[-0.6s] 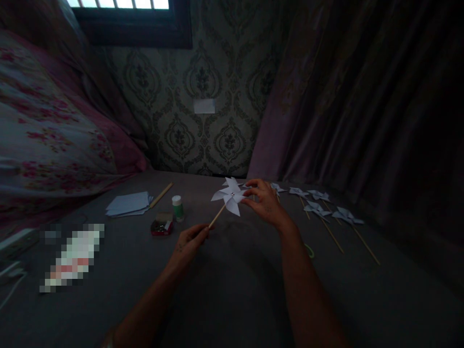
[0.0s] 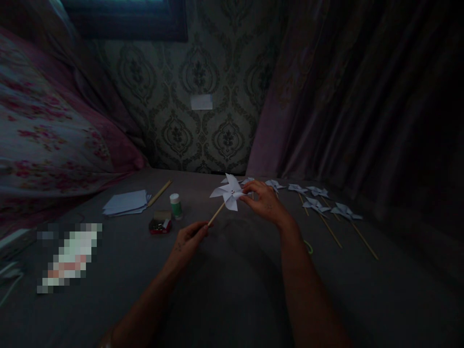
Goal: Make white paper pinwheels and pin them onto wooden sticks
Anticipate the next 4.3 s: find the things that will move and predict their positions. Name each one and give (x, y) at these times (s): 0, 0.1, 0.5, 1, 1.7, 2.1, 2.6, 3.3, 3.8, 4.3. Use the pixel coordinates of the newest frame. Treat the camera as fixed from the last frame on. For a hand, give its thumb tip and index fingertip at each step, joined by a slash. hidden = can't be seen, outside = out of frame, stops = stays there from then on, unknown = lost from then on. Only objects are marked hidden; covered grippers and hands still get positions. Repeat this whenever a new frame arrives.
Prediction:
white paper pinwheel on a wooden stick: (230, 194) (230, 195) (231, 195) (228, 195) (216, 189) (215, 189) (219, 191) (218, 191) (216, 190) (225, 192)
left hand: (211, 227)/(213, 225) (211, 226)/(213, 225) (212, 228)/(214, 227) (219, 233)/(220, 233) (214, 227)/(216, 227) (213, 228)/(215, 228) (215, 229)/(217, 229) (216, 229)/(217, 229) (216, 230)/(218, 228) (221, 234)/(222, 233)
right hand: (240, 197)/(242, 195) (240, 196)/(242, 195) (241, 195)/(242, 192) (255, 192)/(242, 179) (237, 198)/(229, 192) (242, 202)/(231, 202) (247, 199)/(237, 199) (237, 218)/(227, 219) (229, 221)/(217, 218) (252, 202)/(243, 190)

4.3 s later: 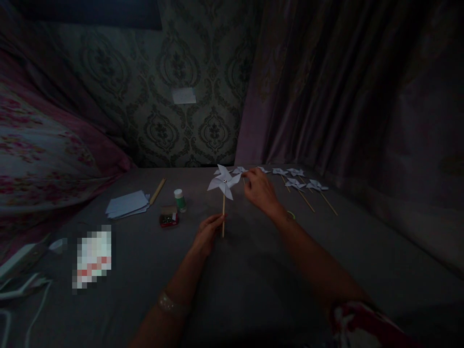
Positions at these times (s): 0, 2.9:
white paper pinwheel on a wooden stick: (224, 183) (275, 181)
right hand: (248, 188)/(239, 179) (287, 202)/(287, 204)

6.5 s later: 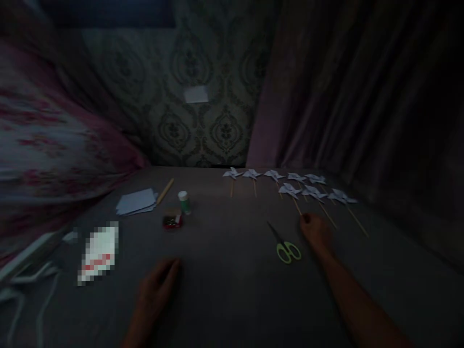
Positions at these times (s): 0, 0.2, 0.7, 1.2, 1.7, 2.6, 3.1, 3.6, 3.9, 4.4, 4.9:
white square paper sheet: (137, 200) (137, 200) (137, 200) (137, 200) (137, 200) (132, 203) (137, 204) (137, 204) (135, 200) (160, 188) (219, 247)
left hand: (180, 263)/(182, 264) (178, 263)/(183, 267) (145, 266)/(153, 267) (183, 218)/(188, 215) (141, 214)/(143, 209) (138, 218)/(142, 211) (129, 204)/(116, 208) (119, 209)/(116, 209) (115, 207)/(114, 206) (143, 195)/(143, 196) (200, 245)/(201, 247)

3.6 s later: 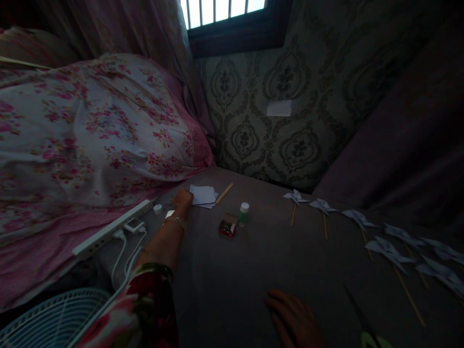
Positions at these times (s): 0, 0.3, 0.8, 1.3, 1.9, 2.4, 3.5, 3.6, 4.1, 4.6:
white square paper sheet: (202, 194) (203, 191) (232, 190) (282, 285) (286, 289) (286, 289) (296, 269) (293, 265) (311, 253) (287, 217)
left hand: (190, 194)/(188, 194) (189, 192)/(188, 191) (219, 193)/(218, 194) (261, 270)/(258, 270) (178, 242)/(181, 240) (180, 237)/(175, 232) (300, 293)/(294, 286) (298, 288)/(293, 280) (311, 275)/(306, 274) (292, 235)/(286, 235)
right hand: (276, 317)/(265, 302) (274, 316)/(264, 300) (289, 293)/(285, 276) (294, 295)/(291, 298) (300, 300)/(300, 305) (301, 301)/(300, 306) (314, 287)/(311, 294) (322, 286)/(317, 282) (342, 271)/(335, 267) (393, 334)/(390, 335)

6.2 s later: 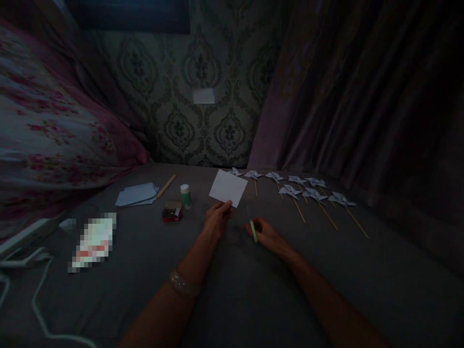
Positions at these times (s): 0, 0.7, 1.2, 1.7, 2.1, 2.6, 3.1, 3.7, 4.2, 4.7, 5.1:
white square paper sheet: (228, 188) (231, 190) (231, 189) (232, 190) (232, 189) (233, 190) (232, 189) (232, 188) (235, 190) (240, 192) (240, 192)
left hand: (234, 201)/(229, 205) (236, 204)/(232, 207) (237, 205)/(233, 204) (238, 205)/(234, 203) (238, 205)/(235, 202) (238, 204)/(234, 203) (237, 204)/(233, 202) (237, 203)/(234, 203) (240, 205)/(236, 204) stops
right hand: (243, 227)/(248, 229) (239, 233)/(245, 240) (239, 233)/(246, 240) (238, 233)/(247, 241) (239, 232)/(248, 241) (238, 232)/(247, 241) (237, 232)/(248, 240) (238, 232)/(248, 240) (238, 231)/(248, 240) stops

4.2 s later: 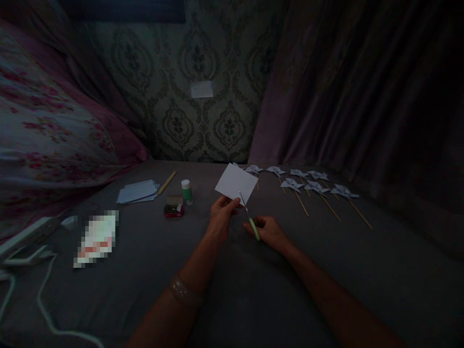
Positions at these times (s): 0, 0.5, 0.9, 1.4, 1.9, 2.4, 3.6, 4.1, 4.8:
white square paper sheet: (236, 184) (242, 185) (242, 185) (241, 185) (241, 184) (239, 185) (248, 200) (252, 203) (256, 199)
green-handled scissors: (249, 217) (252, 216) (252, 216) (252, 216) (251, 216) (252, 216) (279, 202) stops
right hand: (240, 225)/(251, 233) (243, 222)/(253, 230) (243, 222)/(253, 230) (243, 222)/(253, 230) (242, 223)/(253, 232) (242, 222)/(252, 232) (270, 202)/(270, 207) (264, 206)/(265, 206) (267, 204)/(270, 205)

